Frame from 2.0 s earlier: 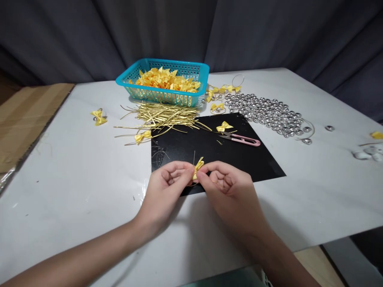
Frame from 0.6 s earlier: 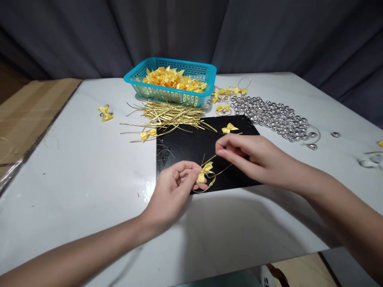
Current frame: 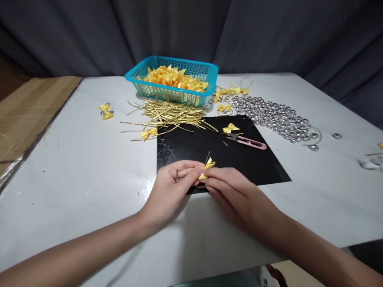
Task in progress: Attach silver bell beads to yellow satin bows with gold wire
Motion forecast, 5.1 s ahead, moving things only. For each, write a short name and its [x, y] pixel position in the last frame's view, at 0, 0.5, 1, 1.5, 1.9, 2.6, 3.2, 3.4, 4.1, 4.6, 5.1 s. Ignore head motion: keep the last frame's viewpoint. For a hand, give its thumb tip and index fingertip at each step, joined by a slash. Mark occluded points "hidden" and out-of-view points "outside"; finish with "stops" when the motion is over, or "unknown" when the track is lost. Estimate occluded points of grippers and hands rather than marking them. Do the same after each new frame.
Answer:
yellow satin bow with silver bell: [206, 169] [206, 170] [212, 179] [204, 169] [202, 164] [204, 163] [204, 175] [209, 175] [207, 174] [205, 172] [202, 170]
needle with gold thread: [208, 157] [208, 159] [214, 167] [217, 159] [205, 154] [202, 157] [200, 156] [203, 158] [204, 138] [203, 146] [219, 162]
left hand: [205, 166]/[208, 170] [206, 165]/[207, 170] [211, 174]/[211, 178] [203, 164]/[203, 169] [201, 163]/[203, 165] [207, 167]/[204, 165] [205, 166]/[208, 173] [207, 171]/[208, 177] [205, 168]/[206, 174] [203, 166]/[203, 171] [202, 164]/[201, 170]
right hand: [212, 188]/[199, 184] [219, 187]/[201, 190] [221, 165]/[217, 169] [221, 157]/[220, 162] [201, 186]/[198, 189] [206, 187]/[202, 190] [195, 162]/[200, 167] [201, 150]/[203, 156] [202, 91]/[204, 105] [205, 126]/[205, 136] [215, 168]/[229, 174]

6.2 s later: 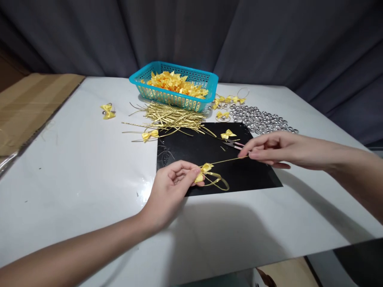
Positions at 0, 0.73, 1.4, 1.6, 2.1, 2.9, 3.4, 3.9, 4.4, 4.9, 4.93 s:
yellow satin bow with silver bell: [203, 173] [213, 189] [212, 189] [212, 190] [209, 179] [207, 182] [206, 177] [204, 177] [213, 188] [208, 183] [209, 183]
needle with gold thread: [230, 159] [210, 141] [196, 104] [178, 151] [169, 151] stops
left hand: [202, 169]/[202, 174] [207, 186]/[207, 195] [210, 185]/[210, 195] [212, 185]/[210, 192] [207, 173]/[204, 180] [208, 174]/[205, 183] [209, 183]/[203, 176] [205, 182]/[206, 177] [203, 186]/[210, 190] [213, 201]/[215, 207] [216, 205]/[216, 207]
right hand: [250, 154]/[240, 160] [224, 76]/[223, 93] outside [188, 109]/[194, 118] [215, 191]/[211, 188] [217, 180]/[217, 184] [220, 175]/[220, 182] [218, 177]/[218, 184] [214, 173]/[217, 180] [216, 178]/[218, 182] [216, 179]/[219, 184]

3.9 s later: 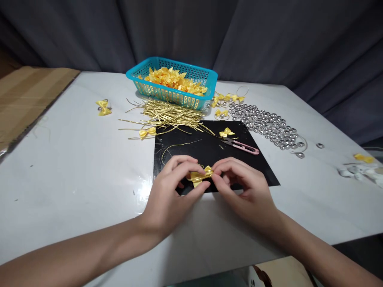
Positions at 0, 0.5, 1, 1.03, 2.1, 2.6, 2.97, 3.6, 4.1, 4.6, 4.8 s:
yellow satin bow with silver bell: [202, 175] [211, 186] [206, 181] [206, 182] [199, 188] [200, 187] [201, 186] stops
needle with gold thread: [166, 149] [166, 149] [166, 149] [166, 149] [166, 149] [166, 149] [169, 145] [206, 130] [223, 79] [231, 62] [250, 61]
left hand: [203, 180]/[204, 175] [201, 185]/[208, 188] [210, 200]/[212, 205] [213, 203]/[214, 206] [200, 186]/[202, 186] [198, 186]/[201, 186] [198, 186]/[201, 188] [200, 185]/[201, 181] [204, 181]/[207, 184] [205, 187]/[209, 180] [205, 187]/[209, 182]
right hand: [216, 176]/[215, 182] [212, 172]/[214, 178] [213, 176]/[216, 181] [214, 177]/[216, 182] [179, 151]/[174, 150] [193, 138]/[191, 136] [192, 135]/[190, 138] [209, 85]/[210, 90] unknown

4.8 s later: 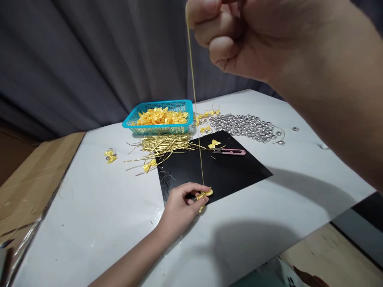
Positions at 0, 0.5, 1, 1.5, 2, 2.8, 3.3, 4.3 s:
yellow satin bow with silver bell: [203, 197] [207, 198] [206, 192] [206, 194] [209, 195] [206, 195] [209, 191] [208, 192]
needle with gold thread: [196, 116] [208, 142] [201, 157] [204, 158] [204, 158] [204, 158] [238, 152] [236, 160]
left hand: [208, 199]/[210, 193] [209, 197]/[213, 192] [200, 187]/[210, 180] [203, 189]/[208, 185] [206, 198]/[207, 200] [203, 201]/[213, 209] [200, 199]/[210, 207] [205, 195]/[208, 190]
right hand: [201, 8]/outside [209, 96]/[201, 97] [212, 166]/[205, 166] [205, 187]/[198, 187] [217, 198]/[221, 204] [208, 189]/[215, 196] [275, 106]/[271, 124] [213, 195]/[210, 192]

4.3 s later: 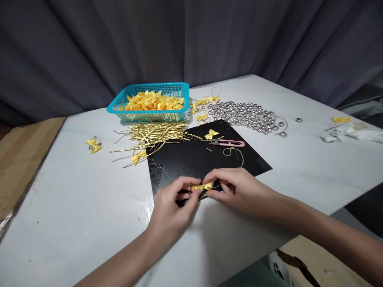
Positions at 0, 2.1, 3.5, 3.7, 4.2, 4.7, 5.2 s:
yellow satin bow with silver bell: [202, 187] [199, 182] [193, 176] [197, 179] [199, 186] [198, 178] [199, 179]
needle with gold thread: [235, 153] [235, 153] [263, 198] [207, 167] [194, 171] [196, 179] [197, 180]
left hand: [199, 190]/[202, 185] [195, 184]/[193, 183] [191, 180]/[194, 179] [192, 182]/[197, 182] [196, 177]/[201, 177] [198, 179]/[194, 174] [197, 177]/[195, 178]
right hand: [207, 191]/[204, 187] [229, 188]/[221, 165] [255, 204]/[245, 193] [195, 173]/[196, 182] [197, 178]/[205, 191] [199, 179]/[201, 193] [193, 182]/[201, 193]

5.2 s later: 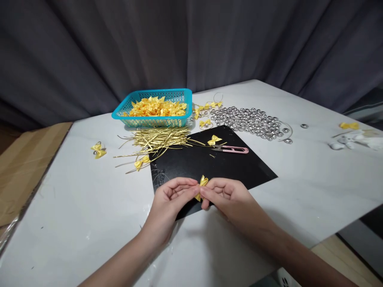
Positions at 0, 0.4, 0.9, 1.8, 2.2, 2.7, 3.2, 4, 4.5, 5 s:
yellow satin bow with silver bell: [202, 187] [201, 186] [197, 188] [203, 196] [201, 206] [203, 206] [216, 203] [195, 191] [192, 182] [206, 188]
needle with gold thread: [199, 188] [200, 189] [201, 189] [210, 210] [205, 194] [205, 193] [234, 175] [295, 161] hidden hidden
left hand: [200, 186]/[197, 186] [201, 188]/[197, 188] [194, 181]/[193, 184] [202, 191]/[200, 192] [204, 193]/[202, 194] [205, 195]/[203, 196] [217, 209]/[211, 198] [198, 200]/[198, 193] [194, 188]/[193, 187] [201, 191]/[202, 196]
right hand: [196, 190]/[204, 202] [197, 189]/[202, 203] [200, 193]/[202, 198] [214, 202]/[213, 217] [205, 196]/[203, 197] [212, 201]/[202, 202] [237, 172]/[238, 178] [288, 155]/[292, 160] unknown

